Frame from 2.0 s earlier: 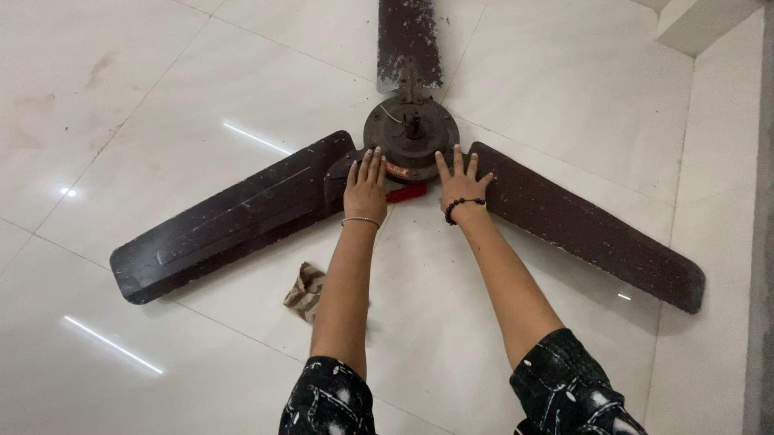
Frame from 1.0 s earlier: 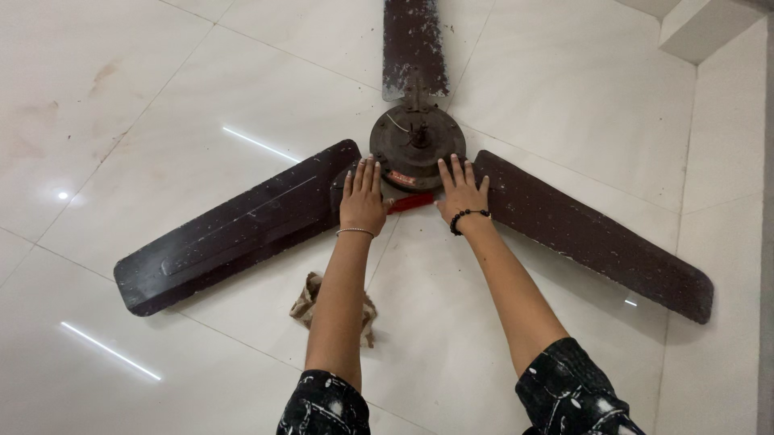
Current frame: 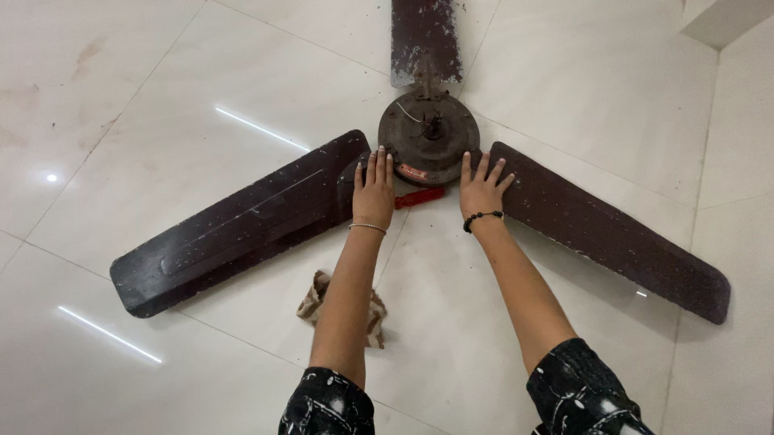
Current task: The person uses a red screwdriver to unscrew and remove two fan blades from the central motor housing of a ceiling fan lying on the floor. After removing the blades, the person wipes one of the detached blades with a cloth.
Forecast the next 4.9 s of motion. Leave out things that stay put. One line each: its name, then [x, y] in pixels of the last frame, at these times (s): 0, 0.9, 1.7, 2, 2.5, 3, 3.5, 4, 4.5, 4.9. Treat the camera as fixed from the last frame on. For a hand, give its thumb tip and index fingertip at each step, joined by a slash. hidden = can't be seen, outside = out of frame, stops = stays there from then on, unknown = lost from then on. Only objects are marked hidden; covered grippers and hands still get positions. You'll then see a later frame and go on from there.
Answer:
red screwdriver: [415, 198] [413, 203] [464, 108] [459, 103] [453, 107] [445, 120] [433, 107] [439, 71] [439, 74] [433, 80]
left hand: [385, 191]/[388, 154] [391, 188]/[399, 163] [430, 132]/[451, 103] [429, 122]/[449, 101] [425, 125]/[445, 102] [415, 125]/[437, 112] [422, 122]/[430, 87] [432, 94]/[430, 69] [428, 83]/[436, 60] [434, 93]/[438, 68]
right hand: [474, 191]/[468, 152] [436, 202]/[423, 191] [472, 117]/[472, 100] [464, 108]/[462, 91] [457, 113]/[455, 100] [453, 126]/[448, 116] [445, 104]/[436, 97] [440, 76]/[461, 62] [436, 86]/[439, 63] [440, 82]/[429, 67]

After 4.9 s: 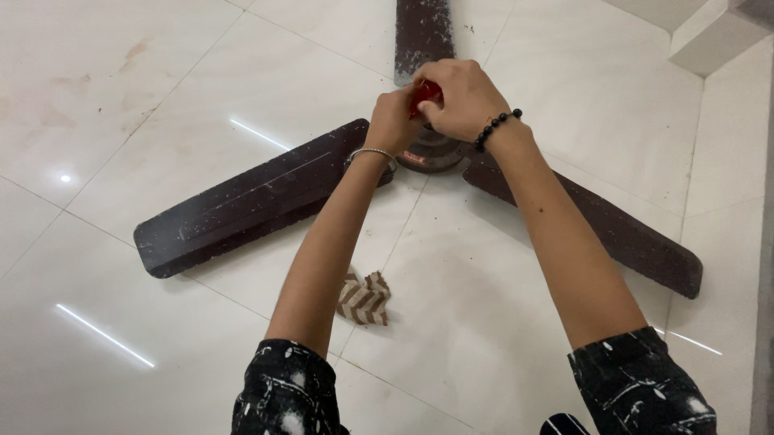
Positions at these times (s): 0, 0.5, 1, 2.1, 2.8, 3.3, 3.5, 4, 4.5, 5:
right hand: [431, 99]/[422, 86] [429, 96]/[430, 88] [437, 85]/[450, 91] [429, 102]/[435, 81] [430, 75]/[453, 73] [435, 100]/[426, 90] [425, 91]/[441, 86] [423, 101]/[427, 82] [434, 82]/[448, 83] [434, 87]/[449, 87]

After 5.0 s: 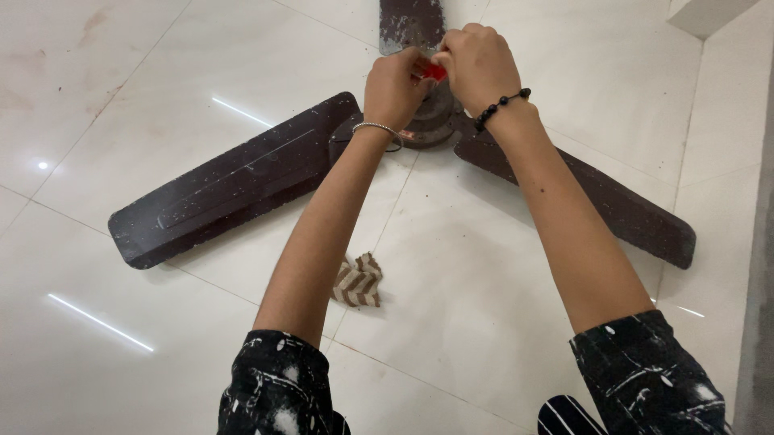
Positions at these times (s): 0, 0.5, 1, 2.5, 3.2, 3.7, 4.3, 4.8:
red screwdriver: [432, 73] [420, 71] [422, 65] [421, 59] [416, 44] [424, 35] [435, 49] [435, 52]
left hand: [431, 80]/[428, 66] [426, 76]/[425, 44] [428, 77]/[429, 50] [421, 76]/[418, 53] [412, 48]/[422, 18] [418, 46]/[426, 19] [431, 62]/[429, 42] [431, 63]/[427, 45]
right hand: [434, 55]/[449, 55] [434, 61]/[426, 56] [433, 60]/[430, 52] [434, 49]/[422, 39] [416, 43]/[418, 22] [420, 40]/[426, 24] [448, 54]/[434, 36] [450, 56]/[435, 39]

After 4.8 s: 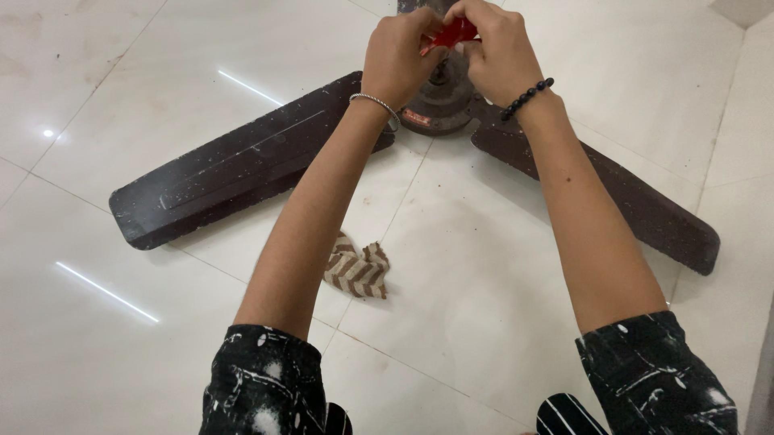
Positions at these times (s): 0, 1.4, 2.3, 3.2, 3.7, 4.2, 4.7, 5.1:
red screwdriver: [450, 36] [451, 24] [426, 24] [435, 17] [445, 25] [436, 36] [439, 33] [435, 49]
left hand: [445, 47]/[442, 29] [437, 30]/[440, 12] [428, 30]/[431, 6] [430, 30]/outside [448, 49]/outside [445, 46]/[442, 29] [441, 52]/[447, 17] [442, 61]/[430, 36]
right hand: [466, 40]/[451, 22] [474, 20]/[453, 7] [436, 20]/[443, 19] [440, 15]/[448, 6] [453, 30]/[461, 26] [434, 21]/[442, 29] [467, 32]/[455, 28] [447, 32]/[461, 12]

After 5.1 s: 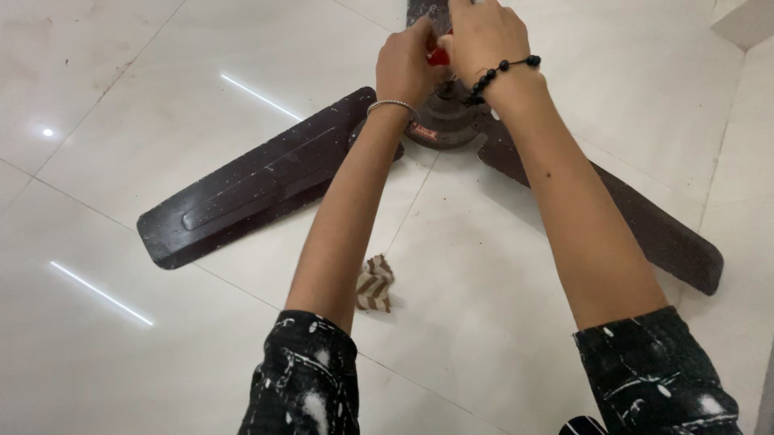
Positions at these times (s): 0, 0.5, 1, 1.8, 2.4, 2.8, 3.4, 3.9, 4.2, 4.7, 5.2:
red screwdriver: [437, 57] [431, 40] [431, 36] [426, 42] [425, 47] [431, 42] [432, 45] [472, 47] [540, 59] stops
left hand: [443, 68]/[431, 44] [439, 60]/[431, 27] [435, 50]/[433, 20] [431, 52]/[433, 29] [431, 54]/[434, 37] [434, 54]/[429, 39] [439, 53]/[435, 28] [486, 61]/[473, 37] [543, 72]/[546, 42] [535, 76]/[552, 46] [528, 73]/[549, 41]
right hand: [448, 40]/[462, 21] [454, 20]/[455, 26] [449, 38]/[458, 39] [440, 26]/[448, 34] [436, 29]/[444, 37] [439, 29]/[447, 37] [446, 30]/[449, 38] [506, 37]/[510, 54] [564, 42]/[562, 51] [581, 41]/[573, 50] [572, 36]/[574, 59]

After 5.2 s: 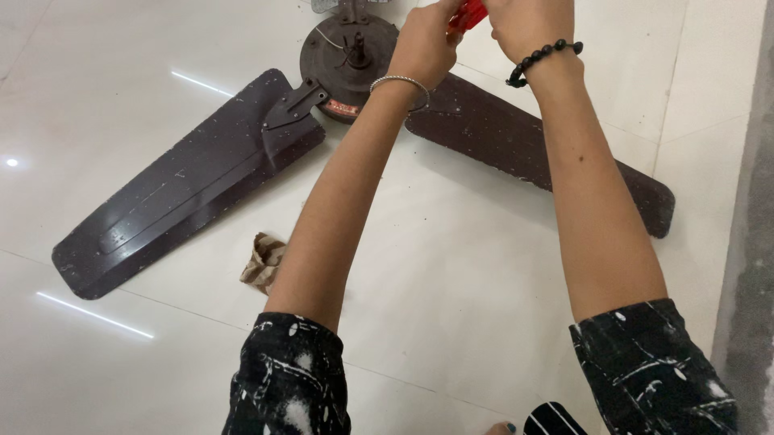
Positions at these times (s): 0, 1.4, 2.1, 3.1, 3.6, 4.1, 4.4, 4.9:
red screwdriver: [468, 16] [437, 8] [464, 17] [438, 16] [436, 14] [423, 12] [435, 20] [458, 22]
left hand: [453, 32]/outside [448, 19]/outside [466, 40]/[463, 7] [444, 28]/outside [445, 24]/outside [441, 19]/[436, 1] [443, 36]/[438, 3] [458, 47]/[457, 21]

